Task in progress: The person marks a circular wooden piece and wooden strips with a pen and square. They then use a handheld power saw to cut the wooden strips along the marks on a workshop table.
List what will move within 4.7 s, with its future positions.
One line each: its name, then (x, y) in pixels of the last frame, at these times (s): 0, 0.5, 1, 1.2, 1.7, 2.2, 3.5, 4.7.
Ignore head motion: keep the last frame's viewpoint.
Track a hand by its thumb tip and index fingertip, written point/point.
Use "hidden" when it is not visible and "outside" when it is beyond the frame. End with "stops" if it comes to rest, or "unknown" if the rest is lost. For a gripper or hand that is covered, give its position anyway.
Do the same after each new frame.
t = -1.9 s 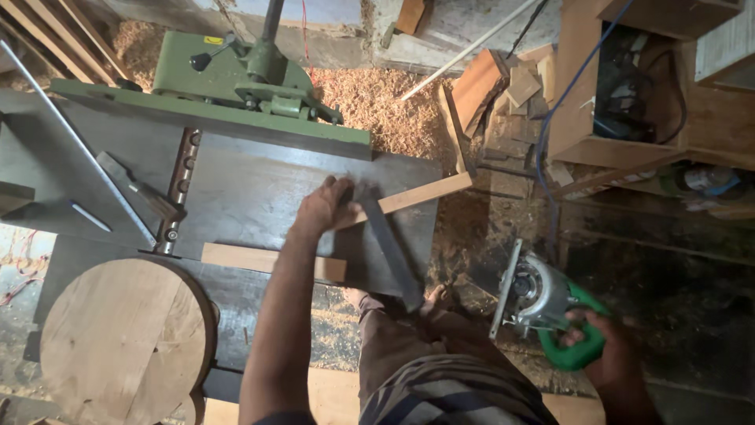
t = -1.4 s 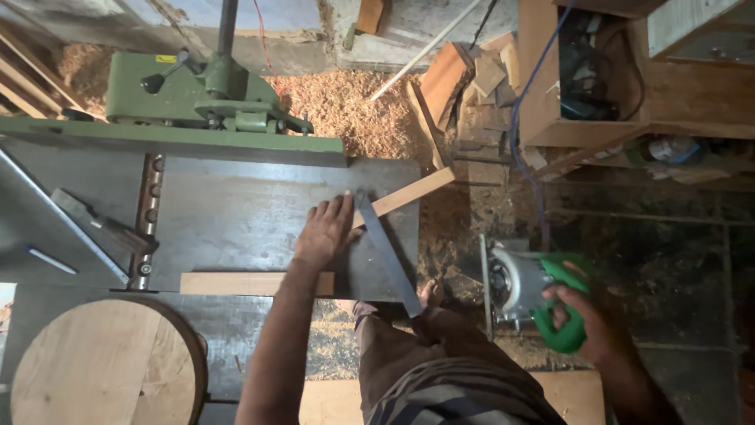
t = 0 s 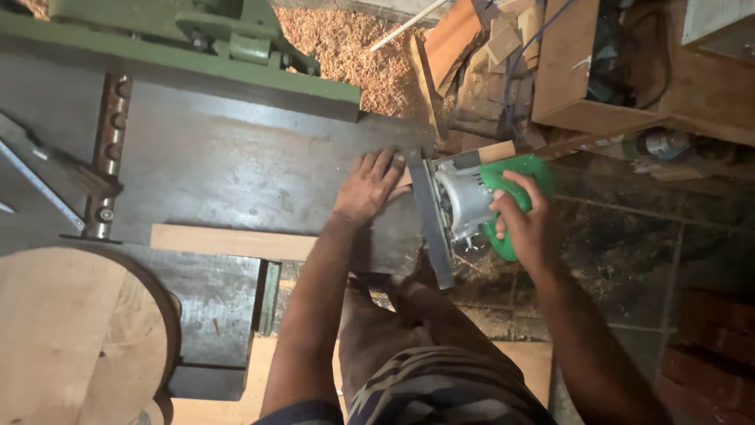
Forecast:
green and silver handheld circular saw: (479, 201) (480, 200) (480, 196) (480, 194) (485, 219) (501, 240) (480, 198) (479, 188)
right hand: (497, 197)/(502, 175) (495, 196)/(501, 173) (493, 194)/(500, 170) (493, 192)/(499, 168) (496, 220)/(504, 197) (513, 244)/(521, 221) (496, 196)/(501, 171) (491, 183)/(496, 161)

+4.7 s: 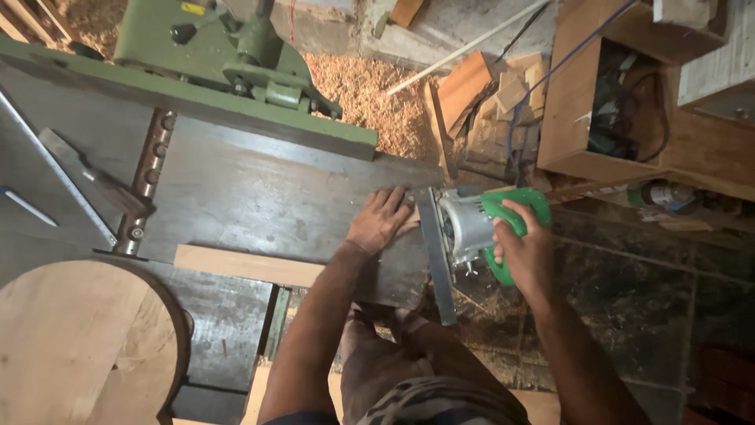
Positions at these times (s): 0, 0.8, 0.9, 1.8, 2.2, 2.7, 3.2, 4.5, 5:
green and silver handheld circular saw: (485, 228) (478, 194) (474, 185) (514, 274) (499, 255) (489, 248) (484, 243) (483, 220) (478, 196)
narrow wooden strip: (458, 201) (414, 216) (415, 216) (452, 204) (452, 204) (453, 202) (456, 203) (413, 217) (414, 217)
right hand: (496, 224)/(501, 204) (488, 186)/(496, 167) (487, 175)/(495, 157) (528, 275)/(535, 253) (507, 254)/(514, 230) (497, 250)/(505, 227) (495, 243)/(504, 220) (495, 215)/(500, 194) (490, 186)/(498, 163)

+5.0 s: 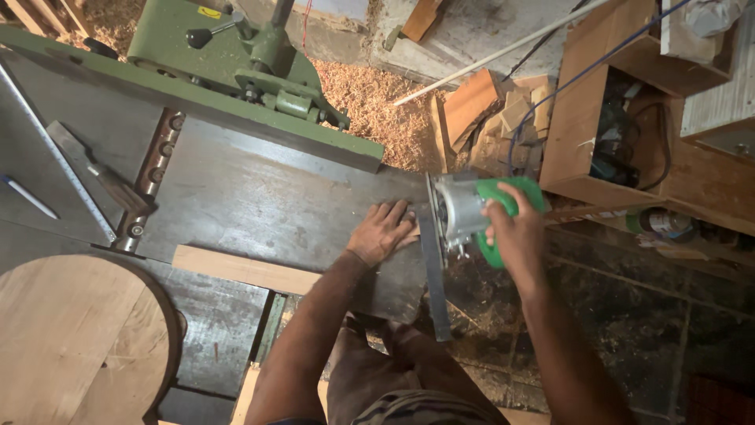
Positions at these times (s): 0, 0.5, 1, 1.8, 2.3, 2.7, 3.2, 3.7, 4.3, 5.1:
green and silver handheld circular saw: (479, 215) (499, 203) (523, 276) (475, 262) (469, 256) stops
metal try square: (432, 264) (430, 263) (399, 269) (415, 264) stops
narrow wooden strip: (414, 231) (441, 223) (424, 223) (427, 221) stops
left hand: (415, 238)/(411, 213) (411, 239)/(408, 215) (380, 241)/(378, 212) (394, 238)/(392, 213) stops
right hand: (492, 206)/(501, 183) (523, 193)/(529, 172) (549, 274)/(552, 251) (485, 265)/(493, 240) (482, 261)/(490, 237) (484, 255)/(491, 232) (481, 253)/(489, 231) (482, 251)/(488, 229) (484, 258)/(491, 233) (481, 249)/(486, 227)

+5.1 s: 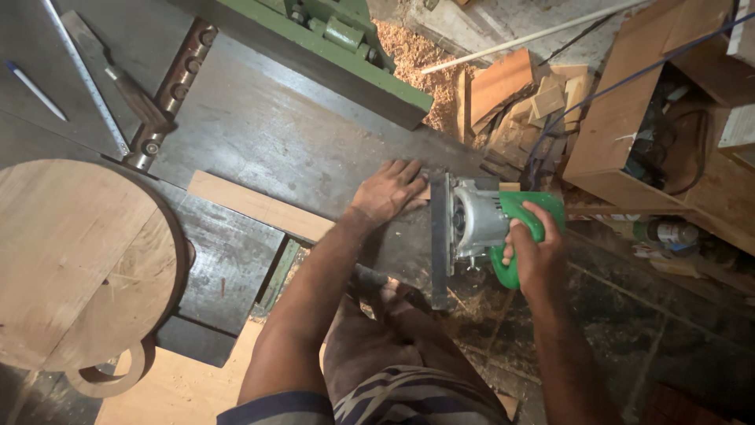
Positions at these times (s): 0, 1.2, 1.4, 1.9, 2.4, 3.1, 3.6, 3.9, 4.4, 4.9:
green and silver handheld circular saw: (498, 226) (497, 201) (497, 188) (498, 149) (517, 237) (496, 232) (498, 221) (497, 210) (495, 167) (533, 224)
narrow wooden strip: (460, 185) (423, 193) (424, 191) (460, 190) (453, 188) (455, 189) (425, 194) (424, 194) (423, 193) (457, 188)
right hand: (515, 223)/(520, 203) (514, 197)/(521, 178) (514, 180)/(522, 160) (522, 135)/(531, 114) (541, 234)/(547, 210) (510, 240)/(519, 216) (513, 220)/(521, 201) (513, 208)/(521, 189) (511, 155)/(519, 135) (564, 221)/(572, 198)

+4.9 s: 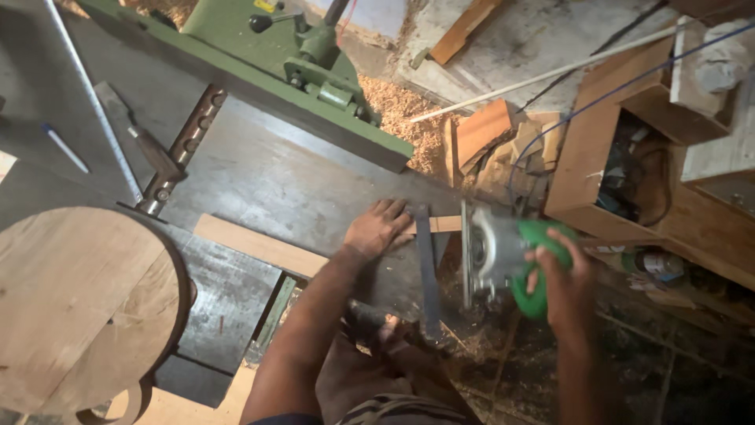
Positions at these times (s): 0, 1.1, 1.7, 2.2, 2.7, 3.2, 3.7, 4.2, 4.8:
green and silver handheld circular saw: (512, 255) (503, 337) (483, 273) (475, 257) (471, 240) (467, 195) (490, 246) (477, 261) (476, 237)
metal try square: (427, 264) (376, 254) (407, 265) (413, 275) (409, 278) stops
narrow wooden strip: (442, 224) (427, 224) (437, 223) (435, 224) (422, 225) stops
left hand: (409, 237)/(407, 215) (360, 217)/(347, 204) (402, 238)/(391, 208) (402, 226)/(392, 212) (402, 231)/(394, 217) stops
right hand: (539, 250)/(546, 229) (527, 334)/(532, 312) (492, 276)/(500, 253) (487, 257)/(492, 238) (485, 236)/(491, 219) (480, 188)/(488, 169) (509, 241)/(518, 219) (491, 262)/(498, 242) (488, 230)/(494, 213)

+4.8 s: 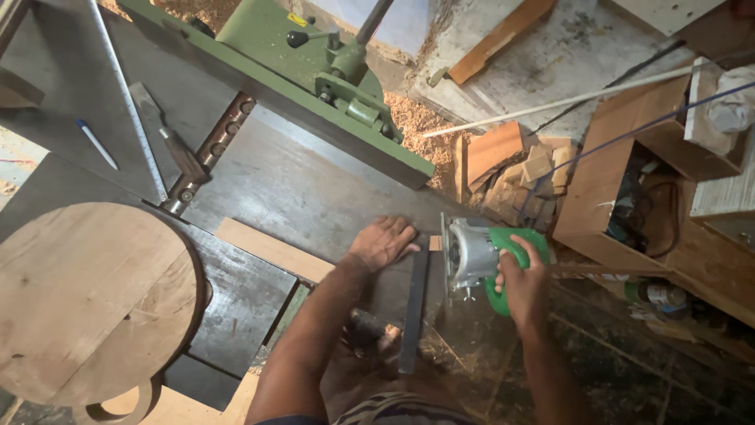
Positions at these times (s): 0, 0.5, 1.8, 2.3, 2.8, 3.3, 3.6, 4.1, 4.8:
green and silver handheld circular saw: (490, 259) (495, 215) (482, 264) (488, 215) (542, 337) (539, 356) (543, 360) (538, 367) (532, 363)
metal try square: (415, 296) (416, 298) (415, 296) (414, 299) (341, 302) (180, 326) (179, 341) (184, 326) (184, 326)
narrow wooden strip: (438, 243) (442, 243) (435, 245) (441, 247) (442, 246) (442, 246) (442, 246) (441, 243) (276, 192)
left hand: (416, 249)/(408, 234) (417, 249)/(410, 233) (418, 250)/(409, 233) (417, 251)/(408, 235) (324, 250)/(309, 233) (198, 276)/(173, 261) (216, 273)/(195, 251) (399, 239)/(406, 218) (243, 257)/(260, 222)
right hand: (502, 253)/(508, 236) (517, 211)/(526, 192) (497, 261)/(504, 245) (506, 210)/(515, 191) (584, 330)/(595, 319) (593, 359)/(597, 347) (594, 366)/(597, 350) (590, 376)/(593, 361) (581, 368)/(585, 355)

